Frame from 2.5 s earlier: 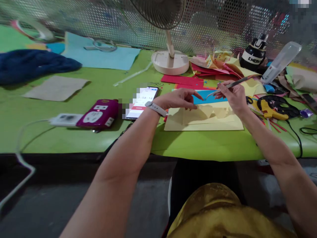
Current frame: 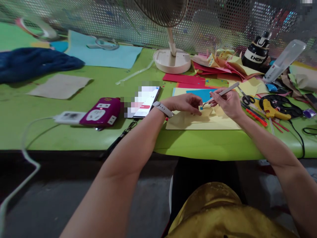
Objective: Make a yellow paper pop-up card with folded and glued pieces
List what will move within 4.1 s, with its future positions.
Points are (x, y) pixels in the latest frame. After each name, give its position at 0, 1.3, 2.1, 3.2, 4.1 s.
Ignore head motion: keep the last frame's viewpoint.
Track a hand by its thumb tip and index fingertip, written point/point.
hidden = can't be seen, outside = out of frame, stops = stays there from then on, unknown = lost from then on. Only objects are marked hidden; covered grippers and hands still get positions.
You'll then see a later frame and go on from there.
metal tweezers: (222, 93) (223, 93) (219, 102) (231, 96) (231, 96)
left hand: (202, 117)/(200, 109) (204, 111)/(199, 110) (208, 109)/(198, 108) (203, 111)/(204, 102) (204, 112)/(202, 103)
right hand: (206, 92)/(211, 97) (208, 90)/(212, 97) (207, 99)/(205, 99) (228, 96)/(227, 100) (274, 118)/(271, 109)

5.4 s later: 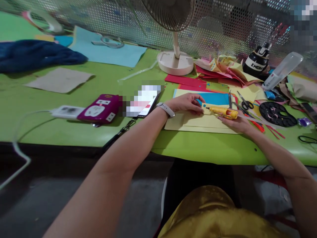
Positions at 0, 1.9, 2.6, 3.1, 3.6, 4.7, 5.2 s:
metal tweezers: (230, 100) (230, 100) (230, 100) (242, 93) (242, 95) (237, 90) hidden
yellow hot glue gun: (224, 112) (222, 114) (252, 112) (271, 112) (269, 113) (272, 116) (272, 116)
right hand: (217, 119)/(215, 115) (217, 118)/(219, 120) unknown

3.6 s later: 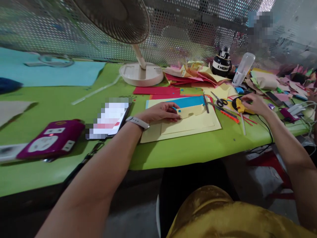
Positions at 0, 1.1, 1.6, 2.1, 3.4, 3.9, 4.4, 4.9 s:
metal tweezers: (214, 94) (207, 90) hidden hidden (200, 95) stops
right hand: (242, 103)/(239, 101) (204, 89)/(203, 82) (191, 90)/(195, 93) (190, 87)/(193, 91) (190, 93)/(194, 94) stops

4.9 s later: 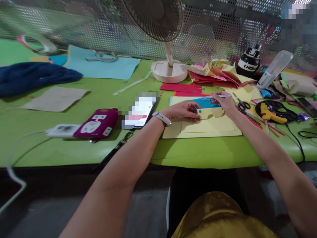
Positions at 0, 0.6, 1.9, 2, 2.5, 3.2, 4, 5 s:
metal tweezers: (221, 97) (220, 97) (214, 101) (213, 102) (213, 102) (225, 91) (223, 108) (222, 108)
right hand: (210, 93)/(214, 95) (208, 92)/(213, 95) (204, 104)/(205, 101) (204, 103)/(204, 102) (204, 103)/(204, 102) (213, 86)/(216, 86) (210, 107)/(214, 103) (208, 108)/(212, 104)

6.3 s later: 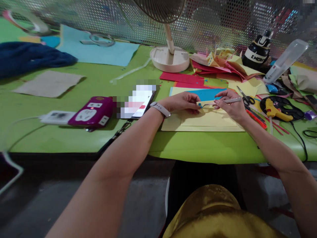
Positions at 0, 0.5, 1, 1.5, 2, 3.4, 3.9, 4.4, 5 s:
metal tweezers: (224, 101) (224, 101) (228, 99) (230, 98) (233, 95) (232, 94) (240, 100) (238, 112) (236, 123)
yellow zigzag paper cutout: (210, 106) (210, 107) (211, 106) (212, 106) (213, 105) (215, 96) (199, 67) (204, 71) (214, 91)
left hand: (203, 110)/(199, 106) (203, 111)/(199, 106) (205, 110)/(199, 107) (205, 111)/(198, 110) (205, 107)/(199, 108) (207, 97)/(202, 101) (191, 73)/(187, 79) (196, 75)/(191, 81) (205, 92)/(201, 95)
right hand: (211, 101)/(215, 97) (211, 101)/(215, 97) (215, 96)/(220, 94) (219, 93)/(224, 92) (223, 88)/(225, 89) (221, 92)/(220, 89) (226, 94)/(221, 92) unknown

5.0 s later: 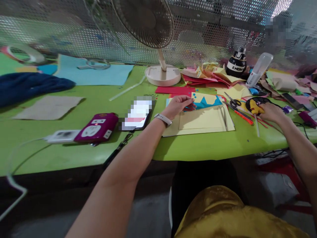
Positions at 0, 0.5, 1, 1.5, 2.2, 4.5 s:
yellow hot glue gun: (256, 107) (261, 91) (214, 100) (214, 102) (214, 102) hidden
right hand: (259, 115)/(258, 109) (254, 98)/(255, 96) (206, 109)/(214, 109) stops

